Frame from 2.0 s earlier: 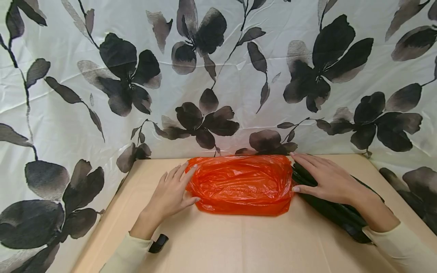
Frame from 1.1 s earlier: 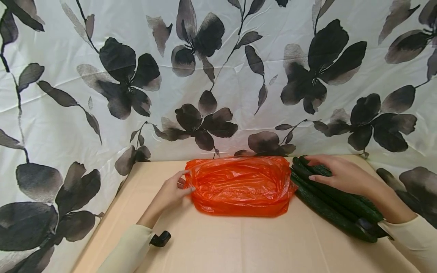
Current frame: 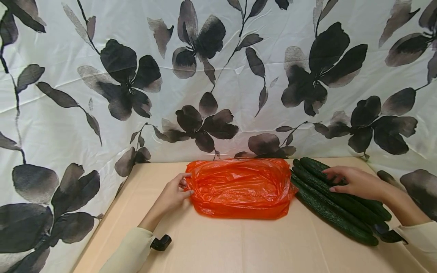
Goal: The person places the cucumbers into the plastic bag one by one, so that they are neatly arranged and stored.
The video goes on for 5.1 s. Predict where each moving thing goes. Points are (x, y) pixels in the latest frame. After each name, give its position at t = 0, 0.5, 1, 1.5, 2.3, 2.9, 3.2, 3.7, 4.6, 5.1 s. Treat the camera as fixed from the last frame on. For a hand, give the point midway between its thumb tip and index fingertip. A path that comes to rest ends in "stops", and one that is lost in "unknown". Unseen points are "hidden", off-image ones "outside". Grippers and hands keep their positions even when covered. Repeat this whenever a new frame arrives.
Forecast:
dark green cucumber with a tapered tip: (338, 197) (338, 197) (338, 197) (338, 197) (338, 199) (341, 199) (339, 196) (330, 186) (309, 172) (290, 168)
right hand: (326, 182) (326, 190) (325, 191) (323, 192) (323, 192) (325, 193) (324, 190) (316, 180) (298, 168) (283, 165)

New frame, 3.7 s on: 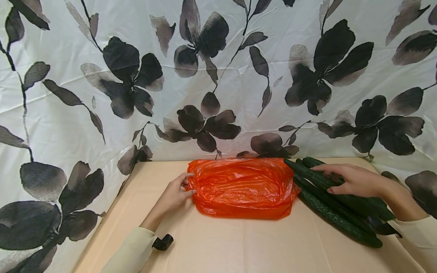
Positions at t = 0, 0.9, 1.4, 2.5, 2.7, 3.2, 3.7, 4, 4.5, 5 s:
dark green cucumber with a tapered tip: (335, 187) (312, 172) (293, 168) (257, 156) (253, 160) (250, 172) (248, 176) (248, 177) (244, 183) (244, 185)
right hand: (319, 180) (301, 168) (286, 165) (252, 156) (249, 159) (244, 169) (243, 174) (242, 177) (238, 182) (237, 184)

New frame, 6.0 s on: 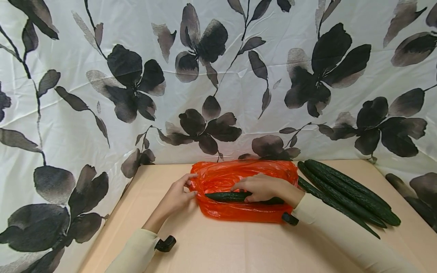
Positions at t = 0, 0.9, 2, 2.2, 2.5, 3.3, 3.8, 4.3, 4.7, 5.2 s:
right hand: (237, 199) (243, 202) (254, 196) (258, 195) (263, 192) (278, 185) (293, 179) (304, 176) (311, 172) (322, 170)

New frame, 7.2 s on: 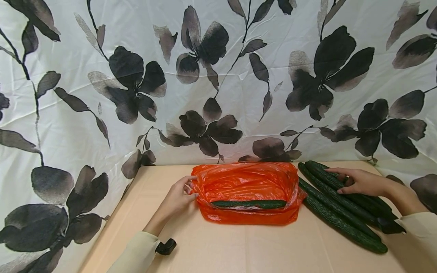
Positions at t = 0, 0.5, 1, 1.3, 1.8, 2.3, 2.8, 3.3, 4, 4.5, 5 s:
dark green cucumber with rounded ends: (350, 186) (350, 186) (350, 187) (349, 186) (347, 183) (344, 181) (335, 177) (331, 178) (320, 177) (309, 176) (298, 175)
right hand: (332, 182) (333, 181) (333, 182) (333, 181) (333, 177) (329, 174) (321, 171) (316, 172) (305, 171) (295, 171) (287, 171)

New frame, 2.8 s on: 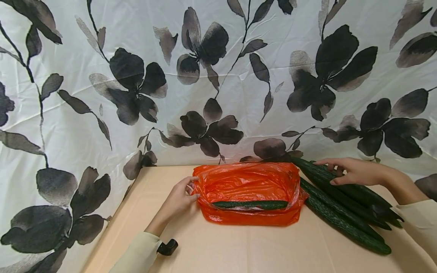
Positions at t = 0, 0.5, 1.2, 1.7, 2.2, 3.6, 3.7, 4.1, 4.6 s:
dark green cucumber with rounded ends: (337, 180) (333, 181) (321, 179) (310, 178) (299, 177) (265, 174) (263, 173) (254, 178) (248, 185)
right hand: (323, 173) (318, 174) (307, 173) (297, 173) (288, 174) (259, 173) (258, 173) (251, 178) (245, 185)

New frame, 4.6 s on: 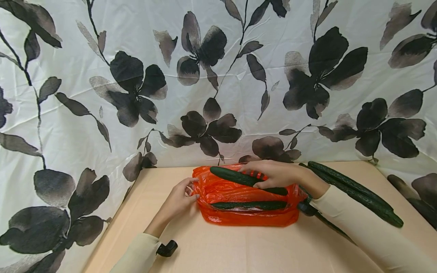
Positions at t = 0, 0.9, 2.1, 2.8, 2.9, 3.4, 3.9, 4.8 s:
dark green cucumber with rounded ends: (249, 180) (249, 189) (248, 195) stops
right hand: (246, 180) (244, 189) (239, 196) (246, 192) (248, 191) (261, 185) (274, 176) (298, 169)

